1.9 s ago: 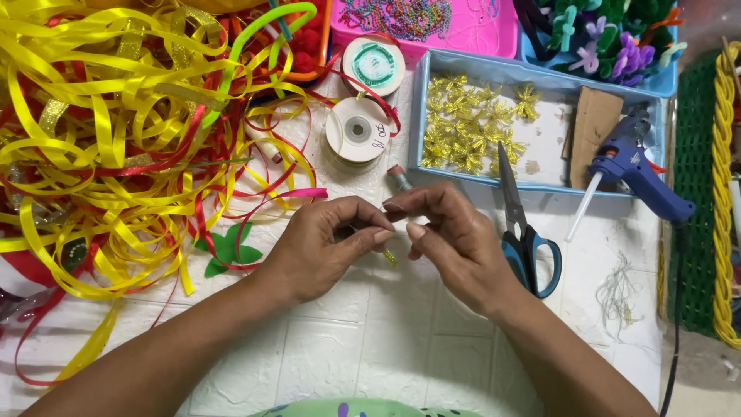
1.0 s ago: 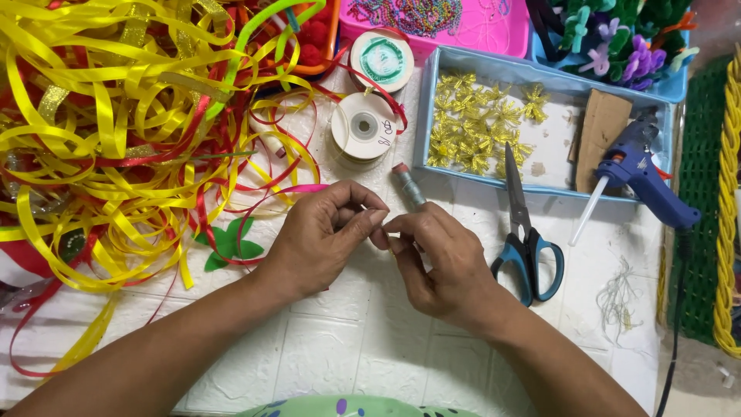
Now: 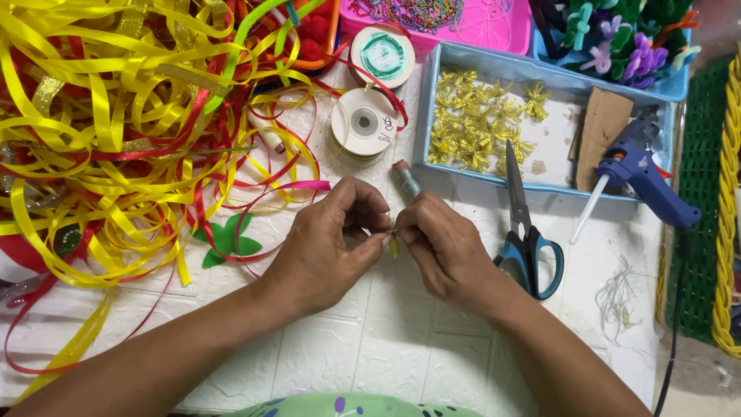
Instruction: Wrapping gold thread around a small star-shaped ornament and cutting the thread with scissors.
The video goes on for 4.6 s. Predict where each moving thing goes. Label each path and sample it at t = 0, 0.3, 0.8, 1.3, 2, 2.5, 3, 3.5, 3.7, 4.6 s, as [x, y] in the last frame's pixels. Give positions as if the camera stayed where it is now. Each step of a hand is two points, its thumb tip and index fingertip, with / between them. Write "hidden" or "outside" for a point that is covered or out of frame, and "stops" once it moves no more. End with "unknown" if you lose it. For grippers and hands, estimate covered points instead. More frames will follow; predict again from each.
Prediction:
small gold ribbon ornament with thread: [394, 241] [402, 235] [407, 237] [404, 237] [400, 235] [398, 234] [398, 230] stops
left hand: [383, 240]/[383, 211] [389, 232]/[386, 222] [396, 230]/[405, 223] [403, 233]/[404, 224] [392, 227]/[391, 227] [385, 240]/[387, 242] [374, 259]/[378, 270] [389, 242]/[382, 241] [385, 246]/[380, 249] [395, 233]/[381, 231]
right hand: [407, 226]/[399, 234] [412, 222]/[401, 228] [416, 220]/[410, 229] [414, 223]/[406, 232] [413, 224]/[407, 233] [415, 226]/[407, 237] [417, 230]/[410, 240] [418, 225]/[417, 233] stops

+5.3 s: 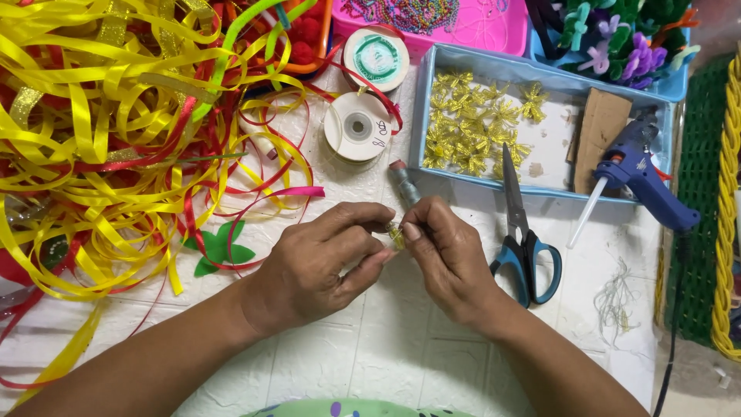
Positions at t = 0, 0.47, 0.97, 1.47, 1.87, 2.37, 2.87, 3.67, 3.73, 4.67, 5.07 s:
small gold ribbon ornament with thread: [396, 236] [402, 246] [413, 244] [406, 276] [409, 269] [421, 272] [404, 281] [372, 295] [365, 301] [370, 301] [377, 276]
left hand: [386, 251]/[379, 251] [383, 258]/[369, 262] [376, 247]/[364, 261] [381, 240]/[379, 255] [381, 235]/[378, 248] [388, 246]/[371, 260] [386, 241]/[397, 247] [377, 255]/[394, 238] [378, 259]/[398, 243] [372, 252]/[386, 246] [378, 245]/[379, 229]
right hand: [407, 226]/[409, 238] [422, 216]/[420, 230] [446, 225]/[443, 231] [429, 242]/[430, 253] [433, 238]/[434, 249] [448, 246]/[447, 254] [446, 250]/[445, 259] [420, 246]/[423, 255] [415, 249]/[422, 252] [402, 246]/[402, 259] [391, 265]/[393, 280]

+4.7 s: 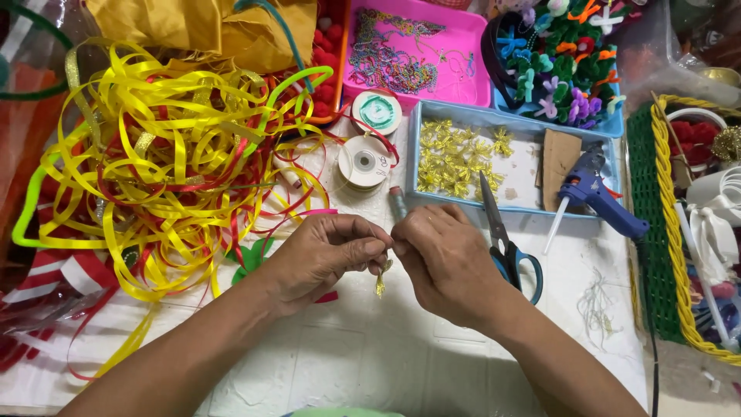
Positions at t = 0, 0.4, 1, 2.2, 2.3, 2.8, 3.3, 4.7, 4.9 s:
small gold ribbon ornament with thread: [380, 285] [384, 267] [387, 264] [378, 266] [378, 267] [379, 270] [387, 260] [396, 257] [393, 271]
left hand: [380, 247]/[391, 245] [384, 246]/[384, 235] [375, 248]/[379, 246] [375, 233]/[382, 240] [377, 234]/[383, 242] [377, 237]/[382, 240] [380, 237]/[375, 230] [372, 233]/[366, 228] [377, 237]/[373, 231]
right hand: [402, 237]/[403, 248] [395, 251]/[397, 264] [399, 244]/[393, 235] [385, 239]/[382, 243] [384, 239]/[383, 244] [401, 233]/[379, 231] [405, 234]/[397, 247] [416, 235]/[413, 243] [412, 231]/[406, 242]

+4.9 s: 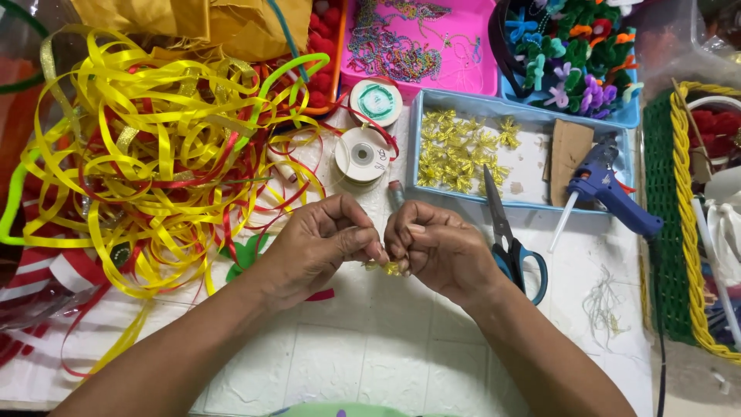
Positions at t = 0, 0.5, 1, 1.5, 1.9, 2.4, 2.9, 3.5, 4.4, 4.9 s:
small gold ribbon ornament with thread: [390, 268] [386, 277] [386, 296] [383, 303] [387, 291] [390, 250] [374, 253] [378, 274] [381, 276] [398, 249]
left hand: [374, 232]/[370, 225] [389, 247]/[379, 237] [394, 260]/[389, 251] [389, 263]/[391, 255] [387, 253]/[388, 246] [382, 252]/[379, 240] [365, 232]/[371, 233] [374, 243]/[378, 247] [373, 243]/[375, 245] [363, 233]/[354, 230]
right hand: [410, 226]/[404, 237] [431, 218]/[411, 238] [431, 221]/[405, 244] [426, 229]/[399, 218] [395, 250]/[396, 258] [390, 255]/[386, 237] [382, 257]/[380, 255] [391, 244]/[380, 247] [391, 244]/[386, 254] [419, 230]/[422, 235]

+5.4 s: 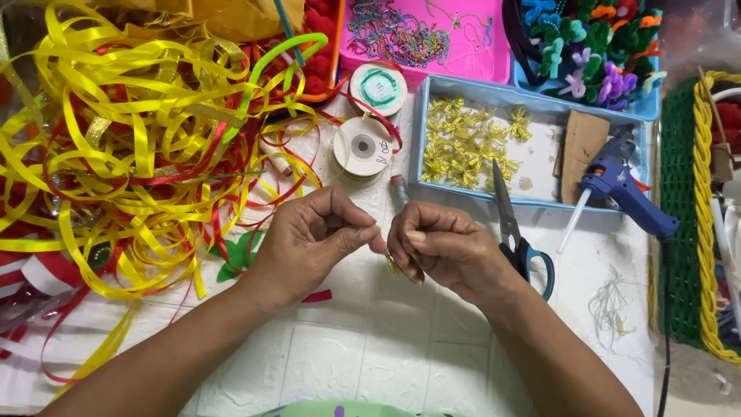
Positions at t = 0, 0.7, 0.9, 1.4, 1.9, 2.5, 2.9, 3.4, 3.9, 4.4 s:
small gold ribbon ornament with thread: [393, 265] [396, 215] [394, 221] [399, 227] [408, 225] [415, 257] [419, 257] [424, 257] [428, 254] [432, 251]
left hand: [373, 234]/[367, 230] [424, 250]/[424, 200] [411, 256]/[417, 210] [411, 247]/[415, 226] [417, 242]/[424, 221] [430, 241]/[429, 243] [421, 263]/[432, 253] [416, 264]/[423, 251] [411, 264]/[426, 252] [427, 253]/[440, 235]
right hand: [410, 237]/[414, 248] [422, 219]/[410, 224] [420, 224]/[409, 229] [447, 218]/[438, 225] [471, 218]/[465, 225] [473, 224]/[466, 232] [476, 231]/[467, 239] [476, 232]/[466, 242] [492, 245]/[475, 243] [509, 282]/[530, 262]

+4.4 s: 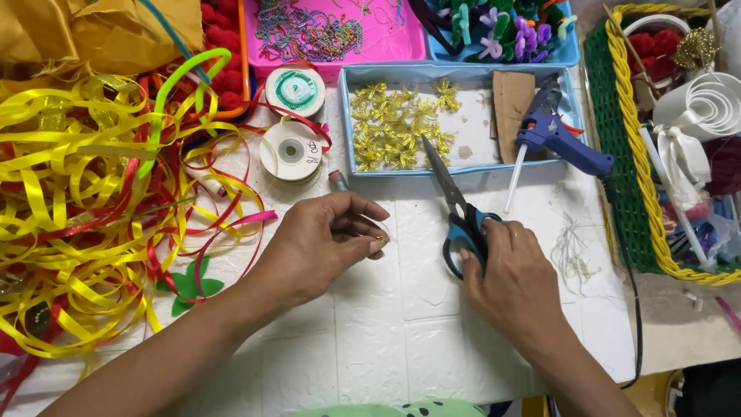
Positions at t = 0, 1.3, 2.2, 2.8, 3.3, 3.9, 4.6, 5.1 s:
small gold ribbon ornament with thread: [380, 239] [416, 208] [406, 206] [356, 212] [329, 206] [335, 211] [335, 188] [388, 161]
blue and black scissors: [463, 214] [443, 290] [447, 288] [464, 196] [450, 203] stops
left hand: [375, 242]/[385, 221] [416, 211]/[417, 171] [405, 211]/[407, 170] [348, 211]/[360, 196] [335, 215]/[345, 195] [340, 222]/[349, 209] [344, 202]/[348, 165] [392, 187]/[384, 135]
right hand: [468, 252]/[486, 228] [467, 322]/[425, 324] [468, 325]/[431, 325] [464, 245]/[480, 223] [406, 242]/[415, 206] [432, 240]/[434, 244] [465, 236]/[470, 204] [404, 144]/[409, 158]

